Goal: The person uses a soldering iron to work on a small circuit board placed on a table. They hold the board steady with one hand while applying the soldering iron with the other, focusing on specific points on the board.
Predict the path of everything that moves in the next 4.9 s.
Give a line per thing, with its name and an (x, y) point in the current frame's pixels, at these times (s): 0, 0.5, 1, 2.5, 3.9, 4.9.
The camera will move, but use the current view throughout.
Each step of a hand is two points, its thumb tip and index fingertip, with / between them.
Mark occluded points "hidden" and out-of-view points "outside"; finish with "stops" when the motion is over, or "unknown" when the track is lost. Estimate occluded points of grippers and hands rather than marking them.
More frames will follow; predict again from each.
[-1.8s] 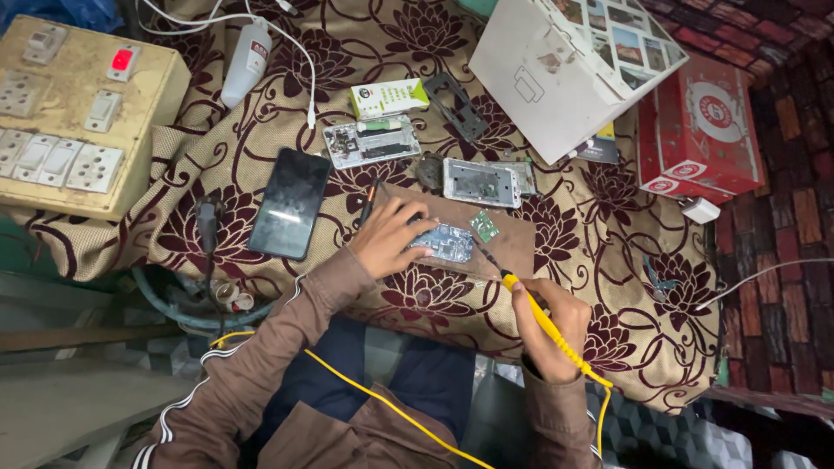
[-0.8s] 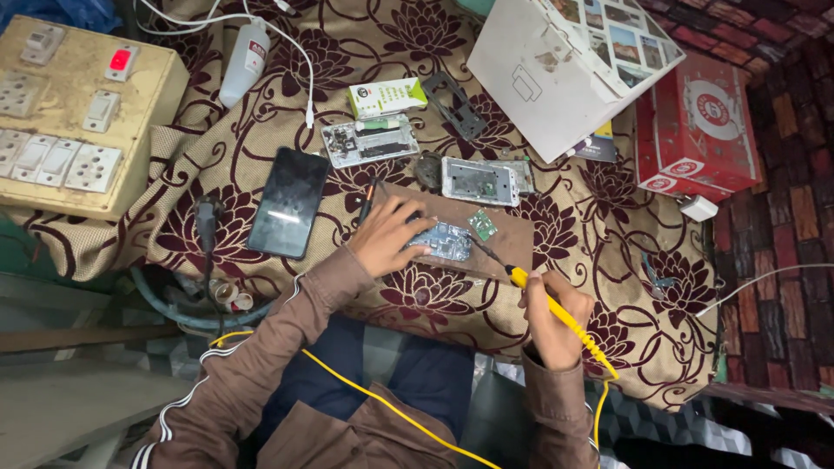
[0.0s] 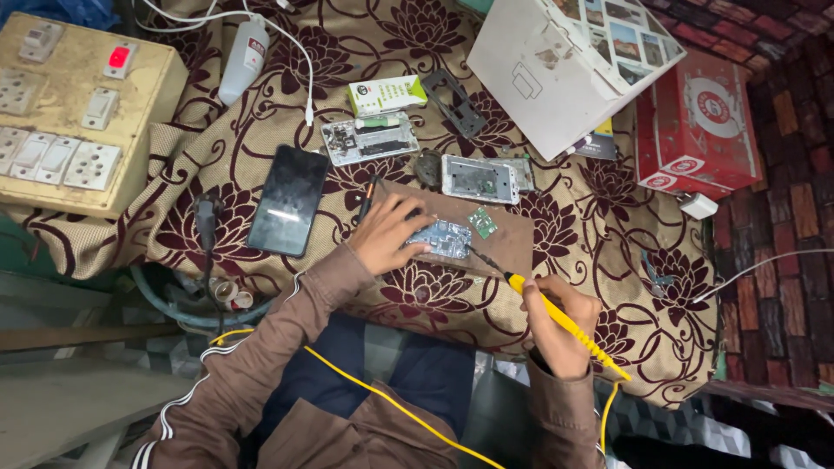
right hand: (530, 282)/(527, 287) (535, 280)/(529, 290) (531, 283)/(526, 291) (523, 281)/(520, 285) (514, 287)/(520, 282) (520, 290)/(519, 283)

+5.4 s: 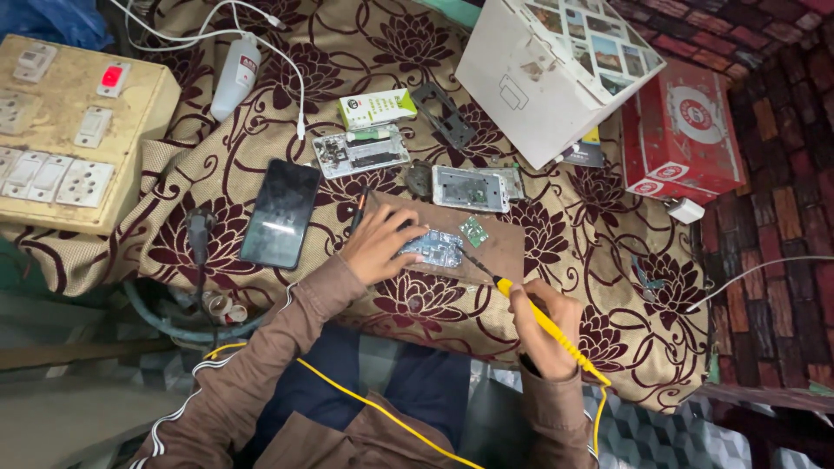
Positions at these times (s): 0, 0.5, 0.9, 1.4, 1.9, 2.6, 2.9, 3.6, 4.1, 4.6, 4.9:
right hand: (517, 290)/(514, 302) (507, 293)/(506, 291) (503, 295)/(508, 295) (508, 289)/(508, 293) (501, 296)/(504, 289) (519, 287)/(514, 293) (511, 293)/(505, 293) (501, 290)/(500, 295) (503, 289)/(500, 295) (514, 284)/(506, 305) (503, 286)/(502, 293)

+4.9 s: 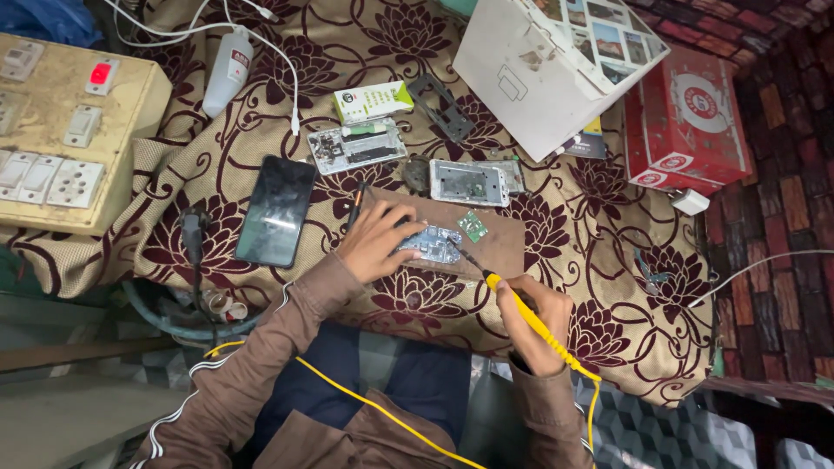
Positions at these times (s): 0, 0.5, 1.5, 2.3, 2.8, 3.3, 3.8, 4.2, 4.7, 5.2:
right hand: (503, 283)/(502, 290) (512, 284)/(509, 285) (506, 288)/(505, 288) (514, 285)/(512, 286) (508, 285)/(505, 286) (509, 286)/(506, 288) (517, 290)/(515, 291) (520, 288)/(517, 290) (507, 294)/(508, 292) (515, 287)/(514, 295)

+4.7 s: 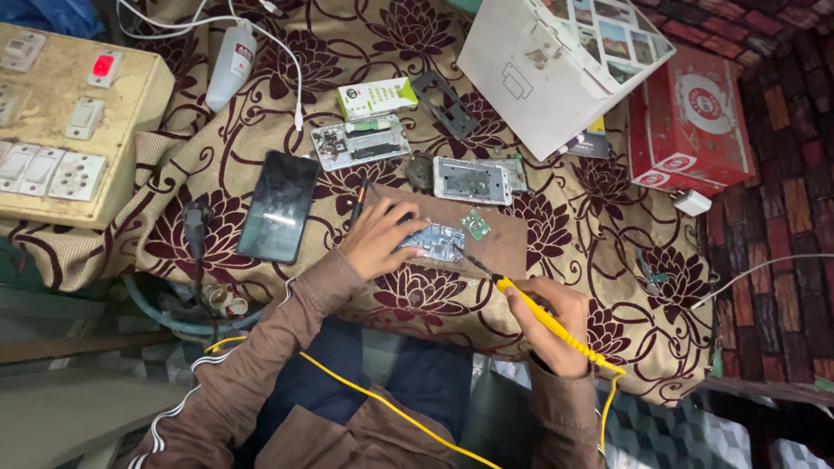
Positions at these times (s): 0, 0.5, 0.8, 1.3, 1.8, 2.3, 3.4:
right hand: (511, 292)/(512, 290) (519, 285)/(518, 293) (516, 288)/(515, 289) (511, 292)/(513, 292) (510, 294)/(512, 287) (526, 282)/(525, 300) (519, 286)/(516, 289)

